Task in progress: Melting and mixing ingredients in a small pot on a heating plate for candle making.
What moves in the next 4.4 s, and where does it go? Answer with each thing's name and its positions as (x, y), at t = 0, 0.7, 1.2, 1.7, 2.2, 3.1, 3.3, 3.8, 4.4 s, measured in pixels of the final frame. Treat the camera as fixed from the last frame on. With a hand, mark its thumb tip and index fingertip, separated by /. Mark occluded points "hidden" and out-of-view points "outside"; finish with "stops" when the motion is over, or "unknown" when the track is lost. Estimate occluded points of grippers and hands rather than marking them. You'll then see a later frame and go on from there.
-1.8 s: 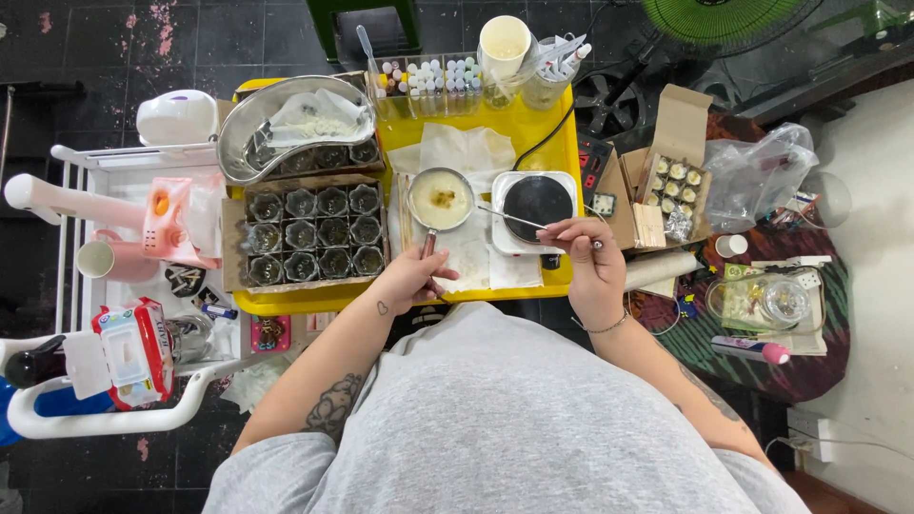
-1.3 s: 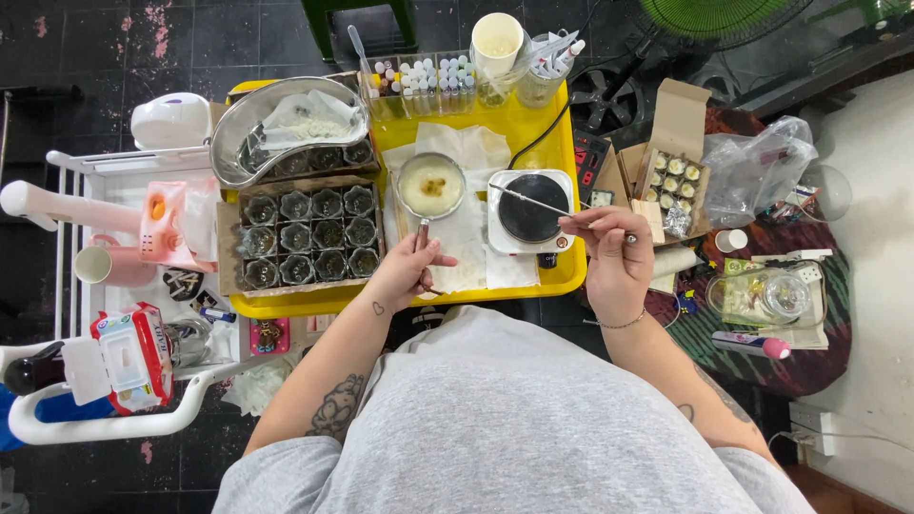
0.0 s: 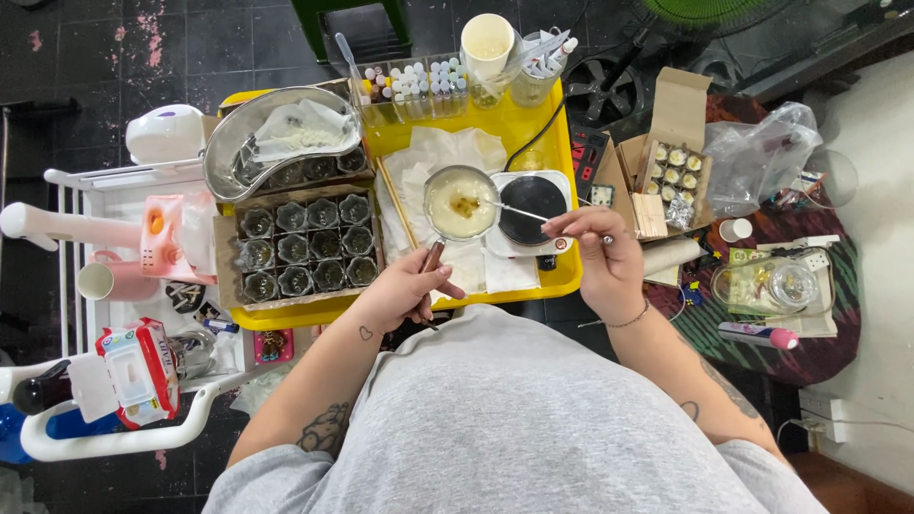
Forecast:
small metal pot with wooden handle: (461, 204) (541, 198) stops
thin metal stirring spoon: (537, 217) (609, 195) (578, 185) (576, 209) (562, 225) (530, 187) (533, 196) (542, 221) (555, 206)
left hand: (448, 267)/(446, 271) (530, 255)/(530, 255) (529, 260)/(523, 269) (529, 258)/(526, 268) (521, 255)/(531, 263) (523, 264)/(519, 266) stops
right hand: (583, 233)/(573, 232) (651, 199)/(645, 193) (610, 181)/(603, 180) (601, 215)/(593, 214) (566, 214)/(563, 218) (534, 186)/(519, 179) (533, 241)/(519, 235) (549, 228)/(532, 221) (565, 212)/(569, 203)

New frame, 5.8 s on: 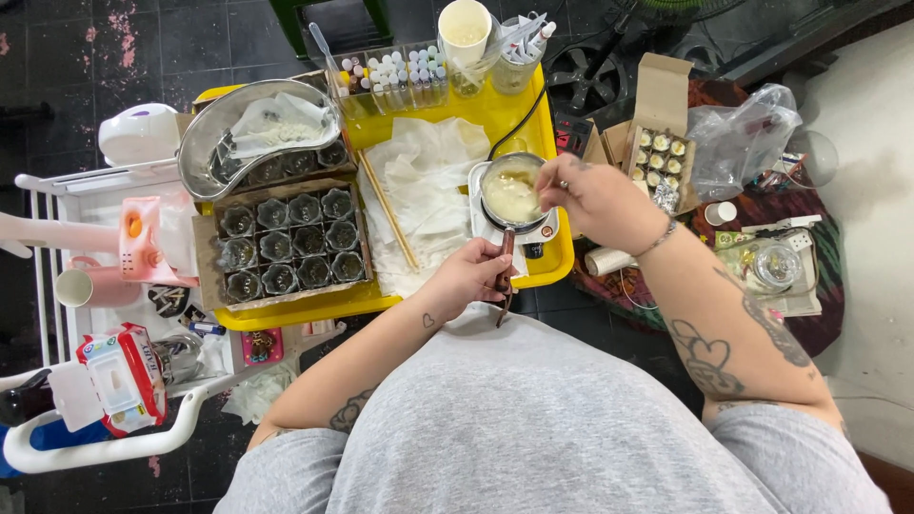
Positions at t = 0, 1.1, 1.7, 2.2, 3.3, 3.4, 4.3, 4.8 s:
thin metal stirring spoon: (537, 188) (530, 198) (533, 193) (530, 200) (536, 206) (535, 200) (494, 175) (511, 133)
right hand: (548, 194)/(546, 187) (538, 198)/(531, 197) (543, 195)/(534, 196) (537, 204)/(530, 203) (549, 203)/(542, 204) (546, 200)/(536, 199) (488, 176)/(480, 175) (531, 117)/(526, 122)

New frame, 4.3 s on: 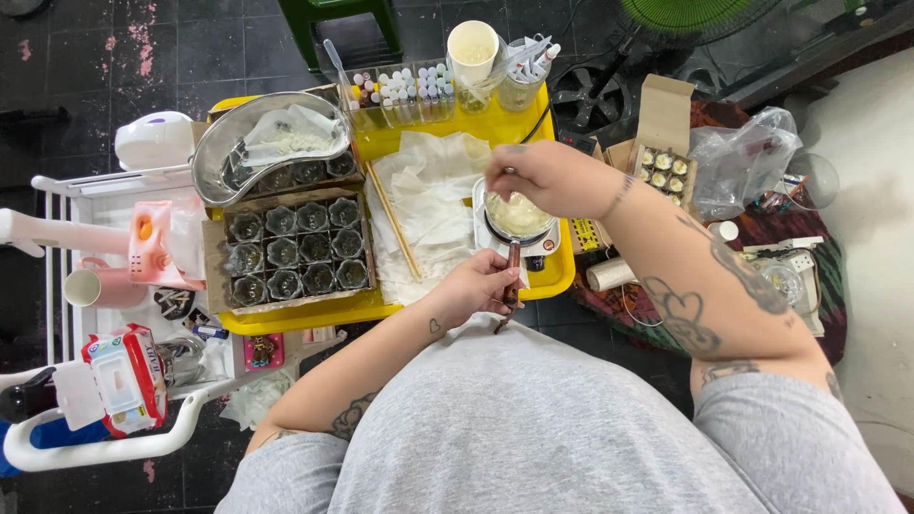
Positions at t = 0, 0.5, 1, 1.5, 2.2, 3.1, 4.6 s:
thin metal stirring spoon: (504, 184) (522, 144) (549, 226) (539, 176) (523, 208) (531, 185) (539, 205)
right hand: (498, 185)/(490, 184) (542, 129)/(537, 133) (558, 218)/(551, 218) (550, 175)/(543, 170) (529, 199)/(524, 199) (541, 184)/(535, 182) (546, 206)/(541, 203)

